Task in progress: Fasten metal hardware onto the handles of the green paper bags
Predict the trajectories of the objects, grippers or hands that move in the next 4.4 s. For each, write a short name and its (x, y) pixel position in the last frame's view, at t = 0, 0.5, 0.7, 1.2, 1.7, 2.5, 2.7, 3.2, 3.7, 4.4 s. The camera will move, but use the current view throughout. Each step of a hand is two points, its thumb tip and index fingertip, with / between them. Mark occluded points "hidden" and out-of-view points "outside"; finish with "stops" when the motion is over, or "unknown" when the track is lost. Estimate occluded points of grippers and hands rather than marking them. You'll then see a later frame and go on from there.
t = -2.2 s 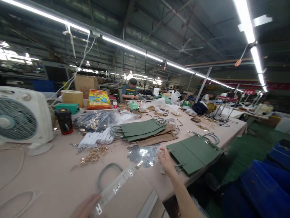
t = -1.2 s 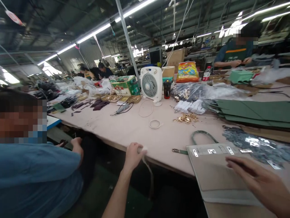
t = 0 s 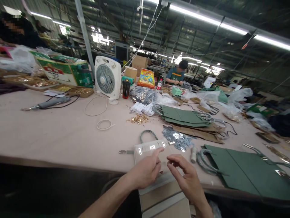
left hand: (160, 167)/(165, 150) (165, 167)/(170, 164) (166, 167)/(167, 173) (164, 164)/(163, 171) (161, 160)/(160, 165) (159, 164)/(161, 168) (159, 163)/(161, 167) (161, 165)/(163, 168) (157, 169)/(158, 149) (157, 170)/(156, 175)
right hand: (171, 166)/(168, 160) (168, 169)/(164, 168) (169, 168)/(167, 169) (168, 165)/(167, 168) (178, 154)/(177, 153) (164, 141)/(164, 144) (163, 143)/(163, 144) (161, 140)/(162, 140) (165, 156)/(163, 153) (159, 169)/(157, 171)

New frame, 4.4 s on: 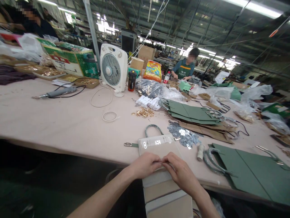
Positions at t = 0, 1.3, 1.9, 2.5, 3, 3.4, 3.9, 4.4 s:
strip of whitish tape: (162, 163) (160, 171) (160, 169) (159, 164) (152, 161) (154, 167) (157, 168) (150, 171)
left hand: (163, 165)/(162, 170) (160, 167)/(160, 172) (160, 165)/(160, 171) (161, 162)/(162, 168) (151, 161)/(153, 143) (154, 164)/(160, 153) (156, 165)/(157, 172) (151, 168)/(151, 174)
right hand: (165, 164)/(163, 166) (158, 140)/(157, 143) (156, 141)/(156, 142) (155, 137)/(154, 137) (166, 143)/(163, 140) (157, 165)/(155, 166) (159, 165)/(159, 169) (154, 145)/(153, 147)

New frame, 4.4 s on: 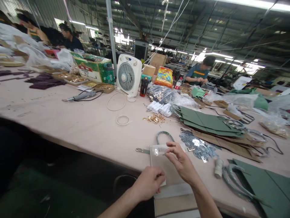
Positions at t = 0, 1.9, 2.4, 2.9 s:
green bag panel with beige lining: (174, 186) (174, 186) (174, 186) (188, 175)

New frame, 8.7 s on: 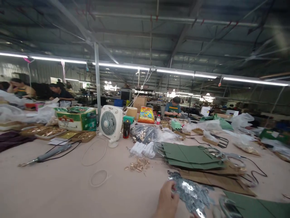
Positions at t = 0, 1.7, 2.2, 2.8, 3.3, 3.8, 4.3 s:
green bag panel with metal clasp: hidden (182, 193) outside outside outside outside outside
left hand: (176, 196)/(177, 186) (171, 181)/(168, 171) unknown

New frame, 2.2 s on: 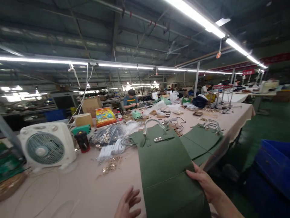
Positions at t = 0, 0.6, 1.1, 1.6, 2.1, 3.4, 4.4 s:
green bag panel with metal clasp: (168, 176) (157, 217) (147, 213) (146, 211) (145, 214) (135, 205) (133, 201)
right hand: (187, 172)/(180, 160) (169, 201)/(164, 188) (159, 197)/(158, 185) (131, 192)/(131, 186) (135, 179)/(134, 181) (134, 174)/(134, 172) (134, 173)/(134, 171)

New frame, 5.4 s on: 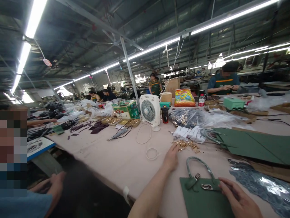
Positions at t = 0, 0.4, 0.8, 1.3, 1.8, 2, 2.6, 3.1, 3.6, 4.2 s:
green bag panel with metal clasp: (206, 203) (211, 211) outside outside outside outside (206, 202) outside outside outside
small gold metal fitting: hidden hidden hidden hidden hidden hidden hidden (177, 149) (205, 181) (206, 183)
left hand: (176, 158)/(181, 147) (171, 154)/(172, 148) (174, 158)/(176, 149) (180, 171)/(181, 173) (194, 189)/(190, 189) (189, 180)/(185, 174) (180, 151)/(178, 148) (180, 152)/(179, 149) (206, 187)/(203, 175) (206, 193)/(205, 182)

